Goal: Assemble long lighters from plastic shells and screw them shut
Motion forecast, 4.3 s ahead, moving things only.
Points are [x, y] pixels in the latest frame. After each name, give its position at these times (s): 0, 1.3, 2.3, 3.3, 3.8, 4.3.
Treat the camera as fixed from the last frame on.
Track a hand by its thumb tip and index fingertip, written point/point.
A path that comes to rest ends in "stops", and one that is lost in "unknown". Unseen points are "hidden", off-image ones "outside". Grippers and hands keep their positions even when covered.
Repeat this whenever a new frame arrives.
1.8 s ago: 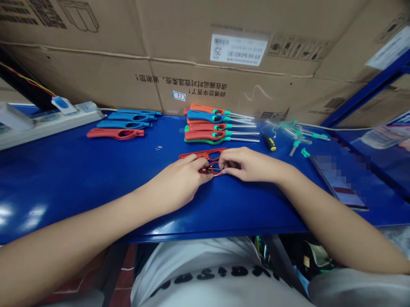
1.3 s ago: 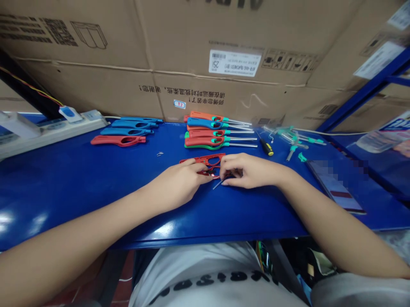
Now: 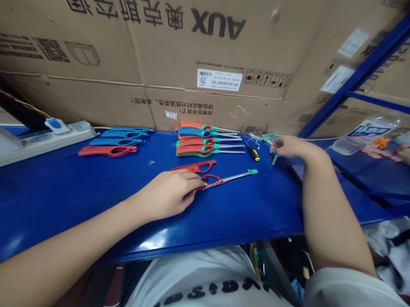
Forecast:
red lighter body with metal nozzle: [208, 182] [204, 183] [199, 184] stops
green plastic trigger: [274, 148] [212, 178] [205, 181] stops
left hand: [195, 190]/[207, 188] [206, 189]/[207, 180] [204, 190]/[200, 184] [203, 190]/[200, 184] [203, 189]/[200, 184] [204, 191]/[203, 181]
right hand: [274, 153]/[270, 154] [220, 180]/[220, 181] [215, 183]/[215, 186] [216, 180]/[217, 184] [214, 183]/[212, 188] [215, 184]/[213, 189]

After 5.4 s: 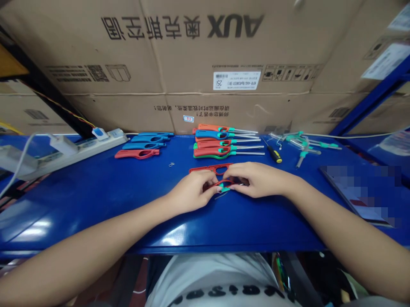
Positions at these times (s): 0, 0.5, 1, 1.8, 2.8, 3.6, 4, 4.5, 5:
red lighter body with metal nozzle: [218, 187] [220, 184] [221, 185] [222, 186] [223, 185] [222, 185] [228, 183] [225, 185] [225, 185]
green plastic trigger: [224, 188] [226, 184] [227, 184] [228, 186] [230, 184] stops
left hand: [220, 189]/[215, 192] [220, 185]/[220, 188] [219, 185]/[217, 188] [220, 187]/[217, 189] [220, 188]/[226, 181] [219, 192]/[229, 179] [219, 192]/[231, 188] [220, 192]/[232, 190] [220, 190]/[229, 191]
right hand: [233, 188]/[226, 185] [237, 184]/[237, 185] [239, 186]/[240, 186] [242, 189]/[244, 189] [245, 191]/[248, 188] [256, 153]/[251, 153] [250, 179]/[244, 178] [239, 188]/[237, 190] [238, 188]/[236, 188]

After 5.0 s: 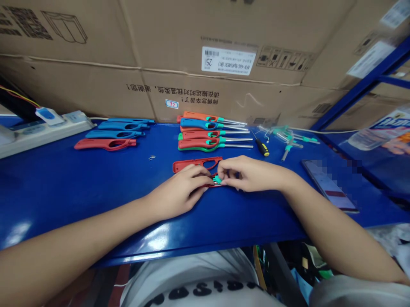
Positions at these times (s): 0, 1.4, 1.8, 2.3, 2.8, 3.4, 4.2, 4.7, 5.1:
small silver metal lever: hidden hidden hidden hidden hidden [233, 139] [200, 164] [201, 166] [205, 170]
left hand: [207, 187]/[217, 188] [206, 187]/[219, 187] [207, 186]/[218, 186] [204, 186]/[218, 186] [205, 188]/[219, 186] [215, 177]/[217, 161] [201, 160]/[209, 164] [204, 165]/[205, 168] [211, 171]/[211, 170]
right hand: [226, 185]/[224, 185] [230, 182]/[226, 185] [225, 185]/[221, 183] [288, 140]/[290, 133] unknown

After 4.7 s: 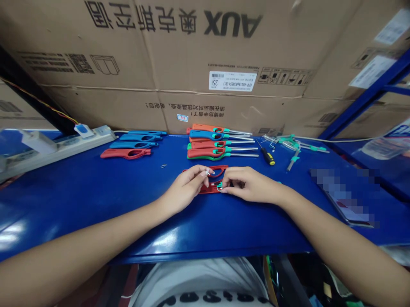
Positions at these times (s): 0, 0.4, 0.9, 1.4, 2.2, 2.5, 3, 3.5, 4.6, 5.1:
small silver metal lever: [208, 173] [212, 177] [211, 177] stops
left hand: [211, 172]/[212, 175] [218, 178]/[218, 177] [214, 175]/[218, 176] [217, 184]/[217, 177] [220, 179]/[219, 179] [217, 179]/[219, 179] [218, 180]/[219, 179] [218, 182]/[220, 180] [220, 184]/[220, 181] [221, 183]/[220, 180]
right hand: [223, 192]/[226, 191] [220, 182]/[223, 183] [223, 178]/[222, 184] [224, 183]/[225, 188] [223, 181]/[221, 185] [223, 181]/[219, 183] [223, 182]/[219, 185] [223, 180]/[219, 183] [220, 180]/[224, 186] [220, 178]/[223, 181]

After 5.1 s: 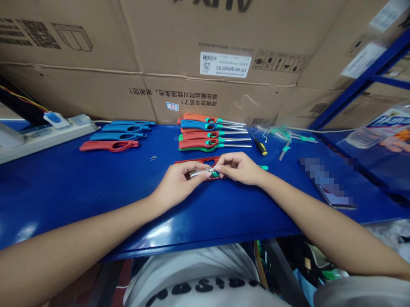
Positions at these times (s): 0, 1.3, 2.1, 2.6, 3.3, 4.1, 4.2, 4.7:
left hand: [214, 174]/[213, 171] [214, 174]/[215, 173] [204, 177]/[205, 172] [202, 177]/[200, 178] stops
right hand: [213, 169]/[216, 172] [212, 169]/[218, 174] [215, 163]/[216, 168] [215, 164]/[215, 168] [216, 177]/[208, 179] [218, 178]/[207, 176] stops

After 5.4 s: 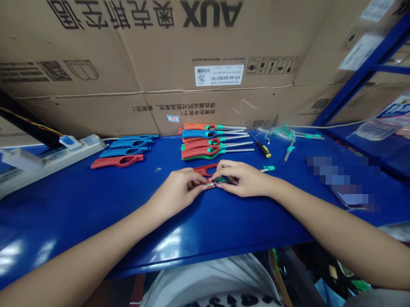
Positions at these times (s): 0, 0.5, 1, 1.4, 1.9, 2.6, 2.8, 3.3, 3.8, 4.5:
red lighter cover shell: [201, 170] [201, 170] [201, 170] [201, 170] [201, 170] [202, 170] [209, 168] [213, 165] [212, 172] [214, 182]
left hand: [206, 186]/[208, 186] [204, 186]/[207, 185] [204, 187]/[206, 185] [212, 197]/[223, 186] [211, 197]/[224, 186] [204, 192]/[224, 187] [205, 193]/[225, 188] [203, 176]/[211, 162] [210, 186]/[209, 171] [202, 191]/[205, 183]
right hand: [219, 186]/[211, 183] [232, 176]/[233, 174] [229, 181]/[231, 177] [230, 183]/[231, 181] [230, 183]/[230, 182] [232, 170]/[218, 172] [229, 172]/[227, 173] [229, 157]/[232, 158] [226, 163]/[221, 160] [226, 188]/[220, 177]

